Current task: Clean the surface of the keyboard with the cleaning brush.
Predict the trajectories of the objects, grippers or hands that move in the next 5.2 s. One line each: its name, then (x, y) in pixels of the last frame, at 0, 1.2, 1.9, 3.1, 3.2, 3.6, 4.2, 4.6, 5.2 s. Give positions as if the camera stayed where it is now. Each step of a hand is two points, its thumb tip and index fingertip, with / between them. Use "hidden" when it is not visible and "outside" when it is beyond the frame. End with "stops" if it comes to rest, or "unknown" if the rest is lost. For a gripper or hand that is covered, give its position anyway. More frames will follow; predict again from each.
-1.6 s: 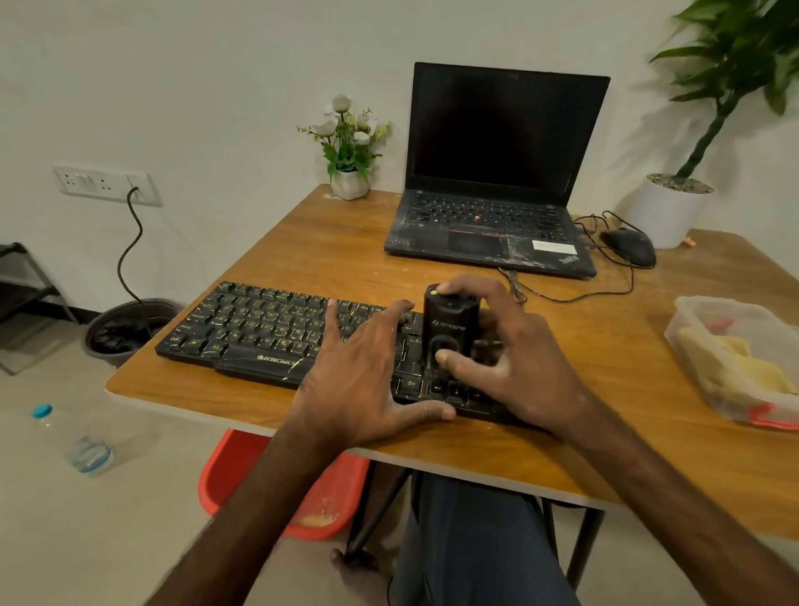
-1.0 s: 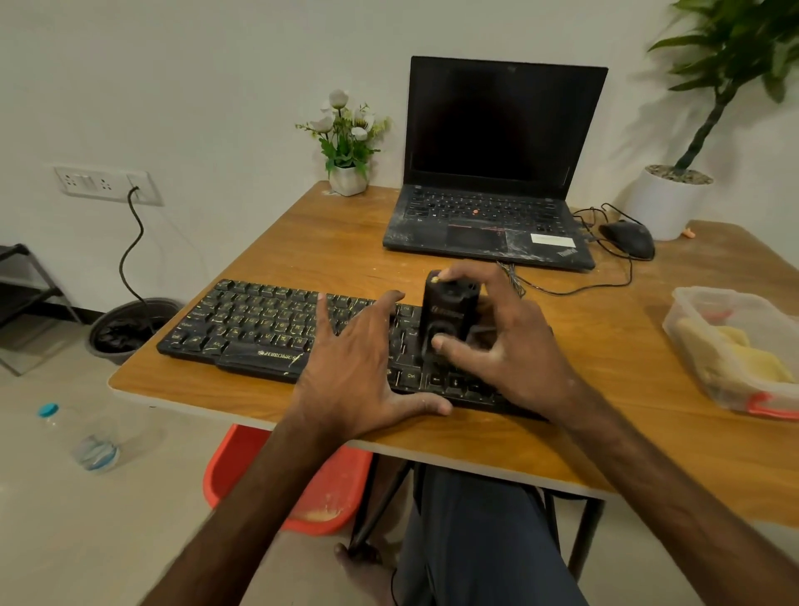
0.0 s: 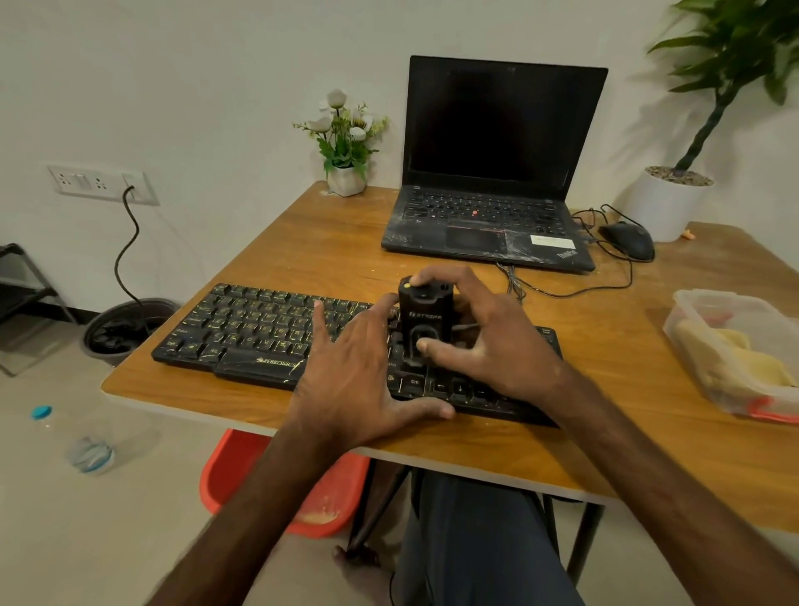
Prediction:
black cleaning brush: (426, 322) (442, 339) (429, 330) (527, 349) (515, 361) (458, 353) (442, 304) (423, 317) (464, 289)
black keyboard with yellow lettering: (353, 350) (375, 349) (380, 350) stops
right hand: (419, 340)/(420, 276) (435, 367)/(438, 304) (419, 354)/(423, 291) (508, 378)/(522, 312) (499, 393)/(512, 323) (446, 383)/(453, 318) (432, 327)/(439, 271) (418, 342)/(420, 282) (451, 310)/(465, 254)

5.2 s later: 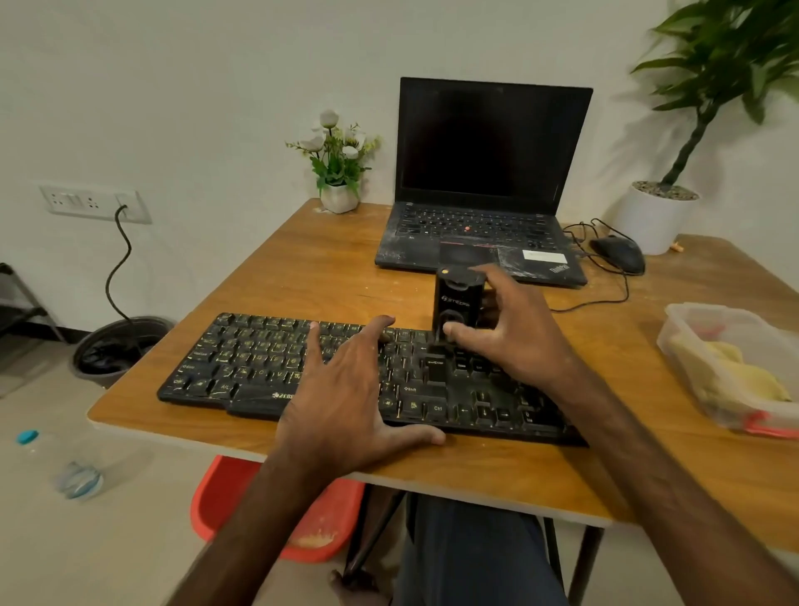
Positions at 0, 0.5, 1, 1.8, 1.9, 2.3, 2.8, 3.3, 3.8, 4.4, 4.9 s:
black cleaning brush: (457, 307) (436, 357) (431, 380) (423, 368) (430, 354) (466, 301) (419, 310) (415, 293) (411, 301) (436, 298) (439, 292)
left hand: (450, 434)/(390, 309) (448, 434)/(388, 312) (447, 432)/(389, 319) (446, 429)/(389, 317) (446, 429)/(388, 317) (436, 397)/(378, 310) (431, 390)/(377, 316) (425, 382)/(378, 313) stops
right hand: (444, 329)/(457, 272) (428, 386)/(430, 323) (425, 411)/(423, 341) (417, 391)/(419, 330) (422, 377)/(426, 319) (451, 321)/(475, 252) (413, 331)/(409, 267) (409, 309)/(400, 253) (406, 317)/(397, 258) (431, 318)/(420, 257) (432, 309)/(440, 240)

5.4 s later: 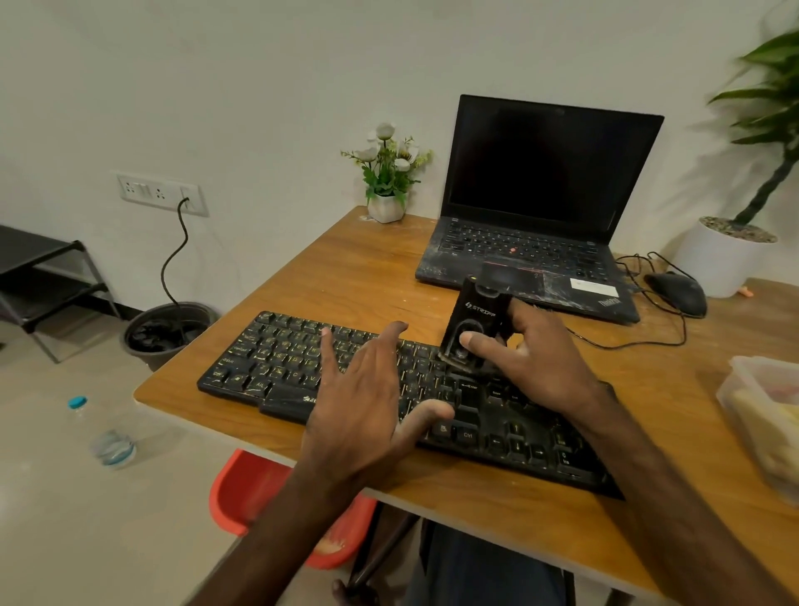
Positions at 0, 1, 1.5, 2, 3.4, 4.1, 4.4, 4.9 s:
black cleaning brush: (474, 325) (462, 347) (423, 384) (416, 364) (418, 335) (414, 327) (408, 329) (433, 308)
left hand: (450, 394)/(400, 322) (413, 359)/(393, 323) (388, 347)/(384, 316) (379, 354)/(382, 316) (389, 347)/(377, 312) (353, 344)/(355, 286) (335, 339)/(340, 282) (353, 337)/(356, 288)
right hand: (462, 335)/(470, 319) (448, 368)/(453, 318) (412, 413)/(413, 351) (407, 391)/(407, 335) (409, 352)/(413, 305) (400, 345)/(409, 300) (395, 350)/(404, 300) (415, 322)/(433, 289)

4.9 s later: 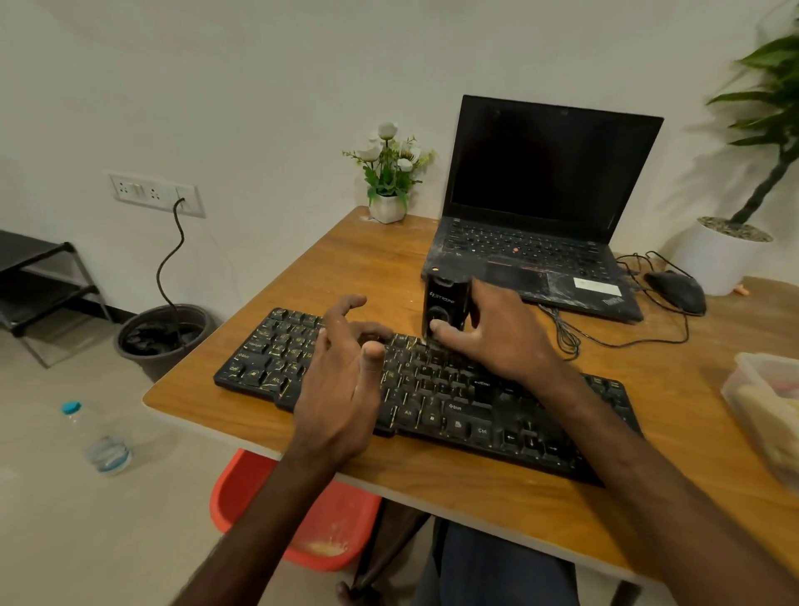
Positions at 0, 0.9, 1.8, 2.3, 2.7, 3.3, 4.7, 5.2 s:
black cleaning brush: (446, 309) (402, 326) (415, 318) (419, 313) (416, 332) (494, 301) (467, 352) (389, 381)
black keyboard with yellow lettering: (422, 389) (423, 388) (427, 390) (425, 390) (427, 390) (426, 391) (477, 402) (485, 405)
left hand: (378, 340)/(373, 290) (383, 339)/(376, 293) (392, 342)/(378, 293) (390, 341)/(379, 295) (384, 345)/(375, 294) (375, 340)/(373, 293) (313, 447)/(309, 304) (331, 441)/(316, 300)
right hand: (428, 323)/(445, 290) (393, 345)/(395, 301) (407, 332)/(411, 299) (410, 326)/(417, 293) (405, 350)/(410, 306) (481, 311)/(485, 291) (455, 376)/(471, 299) (383, 399)/(374, 327)

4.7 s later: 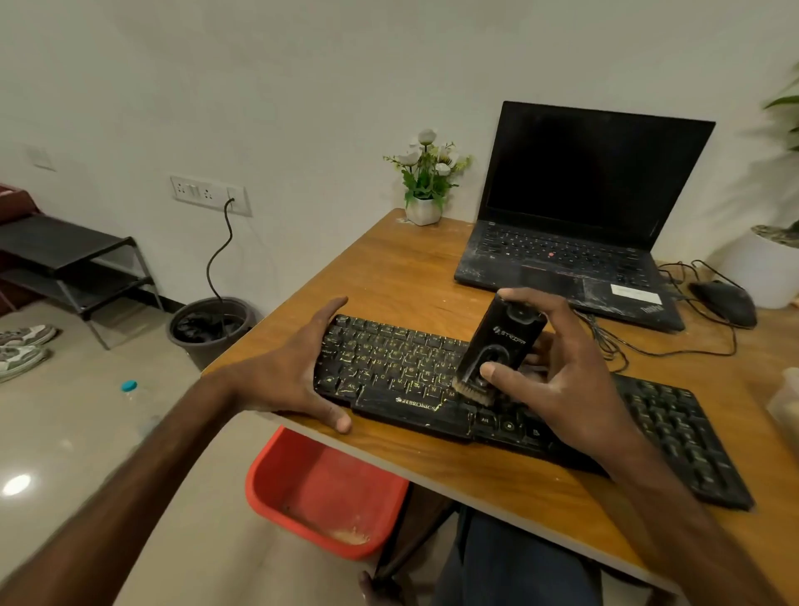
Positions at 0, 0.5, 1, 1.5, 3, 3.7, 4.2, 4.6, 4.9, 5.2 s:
black cleaning brush: (498, 349) (423, 371) (374, 374) (479, 391) (535, 374) (541, 398) (464, 399) (409, 386) (398, 379) (323, 367)
black keyboard with yellow lettering: (506, 400) (514, 403) (520, 401) (520, 401) (523, 400) (521, 398) (517, 400) (521, 398) (526, 398) (531, 400)
left hand: (349, 430)/(349, 299) (366, 426)/(356, 295) (373, 425)/(362, 299) (372, 427)/(360, 299) (380, 433)/(360, 305) (380, 433)/(360, 307) (360, 437)/(365, 312) (367, 435)/(363, 310) (364, 436)/(361, 307) (343, 435)/(354, 309)
right hand: (486, 371)/(504, 299) (417, 388)/(411, 320) (372, 391)/(360, 325) (469, 414)/(459, 344) (517, 392)/(555, 315) (513, 420)/(546, 344) (443, 432)/(457, 360) (396, 419)/(401, 343) (379, 401)/(389, 332) (312, 390)/(312, 322)

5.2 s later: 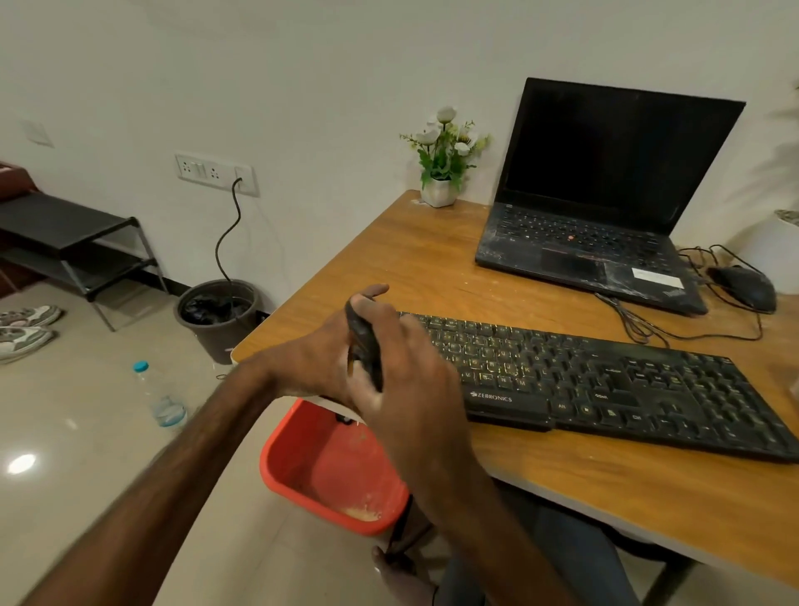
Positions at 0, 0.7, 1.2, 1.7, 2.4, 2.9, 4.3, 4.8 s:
black cleaning brush: (365, 345) (433, 356) (463, 370) (447, 360) (426, 366) (460, 364) (662, 394) (696, 394)
left hand: (376, 413)/(383, 289) (384, 424)/(385, 285) (386, 424)/(386, 285) (384, 425)/(385, 285) (390, 426)/(388, 288) (395, 427)/(391, 288) stops
right hand: (352, 367)/(355, 300) (411, 375)/(429, 311) (434, 387)/(459, 326) (424, 378)/(442, 317) (404, 387)/(424, 324) (434, 381)/(458, 321) (621, 403)/(677, 355) (655, 399)/(719, 352)

